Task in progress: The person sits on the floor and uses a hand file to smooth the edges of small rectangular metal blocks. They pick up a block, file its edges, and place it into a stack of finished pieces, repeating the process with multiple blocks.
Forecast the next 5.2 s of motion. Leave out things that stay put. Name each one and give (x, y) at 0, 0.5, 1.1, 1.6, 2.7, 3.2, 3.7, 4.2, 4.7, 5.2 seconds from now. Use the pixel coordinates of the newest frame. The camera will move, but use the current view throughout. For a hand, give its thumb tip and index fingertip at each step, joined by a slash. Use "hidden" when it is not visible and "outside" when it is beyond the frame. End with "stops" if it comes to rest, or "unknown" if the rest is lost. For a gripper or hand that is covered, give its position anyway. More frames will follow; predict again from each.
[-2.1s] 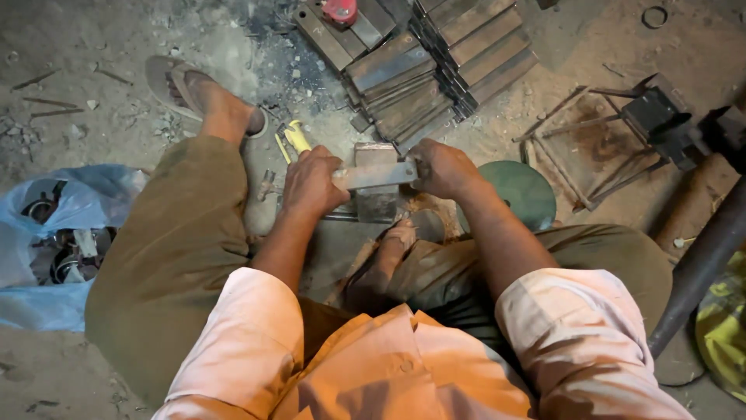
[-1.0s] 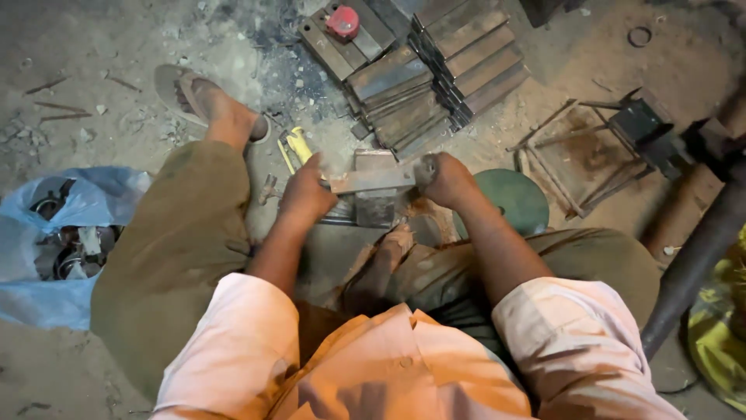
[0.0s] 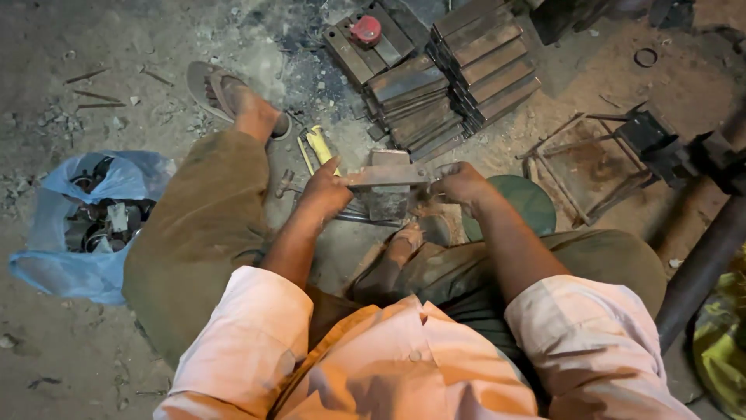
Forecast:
grey metal plate with a hole: (385, 178) (387, 177) (388, 166) stops
left hand: (343, 194)/(337, 159) (351, 192)/(339, 154) (352, 180)/(352, 161) (352, 178)/(351, 157) (413, 175)/(414, 161) (409, 174)/(416, 158) (410, 160)/(414, 157) (407, 168)/(419, 158) (416, 174)/(419, 157) (409, 165)/(417, 156)
right hand: (431, 189)/(434, 180) (430, 191)/(433, 181) (425, 181)/(428, 153) (425, 179)/(425, 154) (435, 170)/(437, 168) (436, 170)/(437, 170) (430, 167)/(444, 160) (427, 162)/(431, 159) (435, 163)/(435, 165) (433, 168)/(444, 160)

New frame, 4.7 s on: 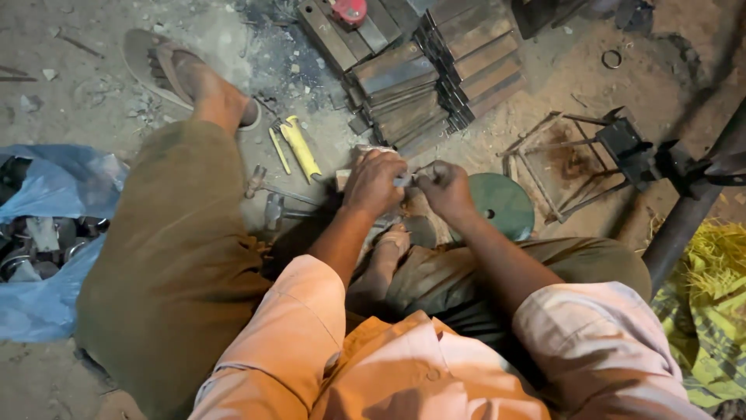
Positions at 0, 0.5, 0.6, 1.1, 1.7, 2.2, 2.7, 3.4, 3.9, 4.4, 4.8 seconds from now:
grey metal plate with a hole: (375, 178) (374, 180) (373, 180) (378, 184) (383, 215) (383, 215) (383, 215) (372, 204) (377, 194) stops
rusty rectangular metal plate: (374, 180) (373, 181) (372, 181) (377, 185) (382, 221) (382, 221) (382, 221) (377, 206) (374, 197) stops
small white-tipped marking tool: (421, 174) hidden hidden hidden (535, 208) (518, 207) (480, 210) (439, 214) (422, 199) stops
left hand: (398, 189)/(403, 171) (391, 178)/(401, 169) (390, 178)/(398, 172) (393, 184)/(405, 174) (452, 280)/(434, 277) (402, 298)/(369, 304) (381, 304)/(359, 285) (389, 215)/(400, 172) (399, 206)/(404, 161) stops
right hand: (419, 177)/(418, 179) (413, 179)/(424, 170) (414, 183)/(424, 171) (417, 189)/(415, 182) (535, 206)/(536, 203) (517, 205)/(518, 196) (467, 214)/(465, 210) (442, 219)/(441, 218) (420, 205)/(426, 200) (414, 201)/(418, 196) (413, 200)/(417, 198)

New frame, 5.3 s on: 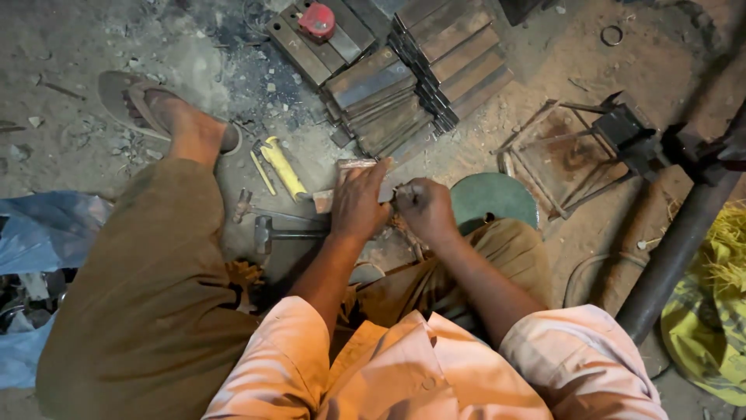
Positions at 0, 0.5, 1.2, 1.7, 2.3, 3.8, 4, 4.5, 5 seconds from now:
grey metal plate with a hole: (358, 194) (363, 200) (250, 173) (241, 218) (241, 235) (252, 255) (257, 245) (260, 239) (345, 218)
rusty rectangular metal plate: (354, 197) (355, 202) (356, 209) (330, 211) (362, 129) (379, 120) stops
rusty rectangular metal plate: hidden hidden hidden hidden hidden (438, 64) (445, 69) (347, 194) (360, 223)
small white-tipped marking tool: (406, 192) (443, 181) (402, 201) (383, 161) (360, 113) hidden hidden hidden (427, 201)
left hand: (385, 204)/(387, 159) (378, 216)/(381, 173) (262, 213)/(236, 176) (254, 249)/(233, 225) (248, 276)/(232, 251) (257, 291)/(246, 261) (264, 294)/(241, 262) (274, 271)/(251, 238) (341, 236)/(341, 203)
right hand: (400, 195)/(404, 192) (444, 185)/(454, 184) (401, 223)/(403, 196) (354, 210)/(346, 199) (374, 130)/(356, 117) (428, 43)/(434, 57) (433, 44)/(438, 57) (359, 203)/(349, 187) (411, 219)/(416, 197)

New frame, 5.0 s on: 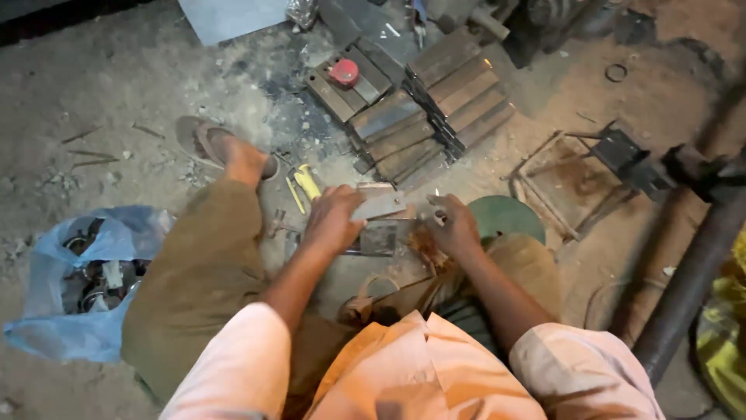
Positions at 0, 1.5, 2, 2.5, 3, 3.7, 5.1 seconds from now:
small white-tipped marking tool: (438, 201) (431, 209) (431, 211) (433, 206) (411, 190) hidden (424, 209)
left hand: (365, 224)/(364, 197) (343, 230)/(329, 197) (346, 231)/(330, 196) (348, 232)/(331, 195) (346, 209)/(357, 178) (354, 213)/(358, 177) (348, 228)/(322, 190)
right hand: (425, 216)/(429, 198) (421, 221)/(420, 213) (417, 223)/(424, 206) (419, 221)/(423, 204) (416, 211)/(410, 190) (413, 211)/(413, 189) (407, 224)/(410, 214)

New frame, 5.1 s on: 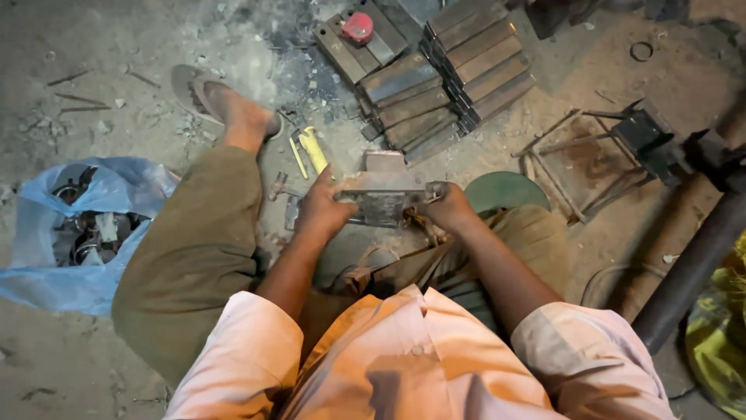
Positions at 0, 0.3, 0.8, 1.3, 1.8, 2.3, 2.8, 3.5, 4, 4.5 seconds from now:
left hand: (353, 208)/(328, 165) (352, 208)/(326, 166) (356, 209)/(328, 165) (355, 211)/(327, 165) (350, 209)/(337, 157) (359, 189)/(376, 149) (366, 193)/(380, 150) (410, 194)/(413, 154) (409, 193)/(415, 155) (402, 189)/(416, 154)
right hand: (415, 208)/(418, 197) (418, 207)/(420, 197) (419, 207)/(420, 197) (421, 206)/(422, 197) (425, 204)/(439, 175) (426, 195)/(421, 177) (432, 200)/(429, 173) (434, 188)/(435, 185) stops

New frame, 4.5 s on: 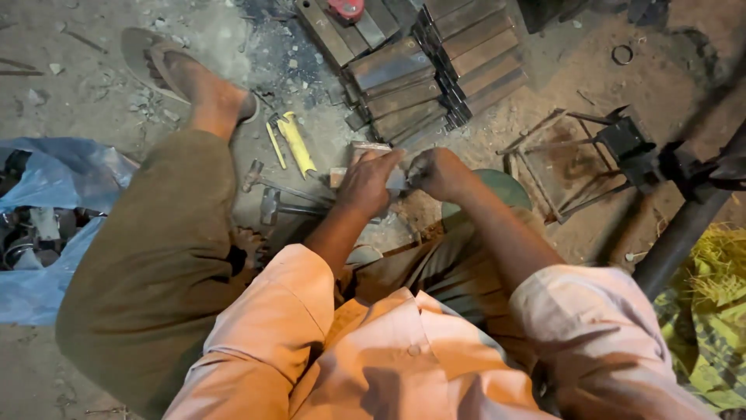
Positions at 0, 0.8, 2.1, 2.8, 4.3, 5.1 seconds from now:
grey metal plate with a hole: (371, 177) (371, 173) (375, 177) (373, 175) (404, 103) (390, 98)
small white-tipped marking tool: (415, 176) hidden hidden hidden (495, 203) (492, 203)
left hand: (384, 186)/(401, 150) (385, 178)/(401, 147) (382, 179)/(402, 148) (385, 169)/(402, 146) (400, 120)/(395, 103) (376, 124)/(374, 100)
right hand: (413, 183)/(412, 180) (413, 179)/(411, 173) (411, 178)/(414, 168) (411, 185)/(405, 178) (493, 203)/(494, 197) (492, 205)/(493, 196)

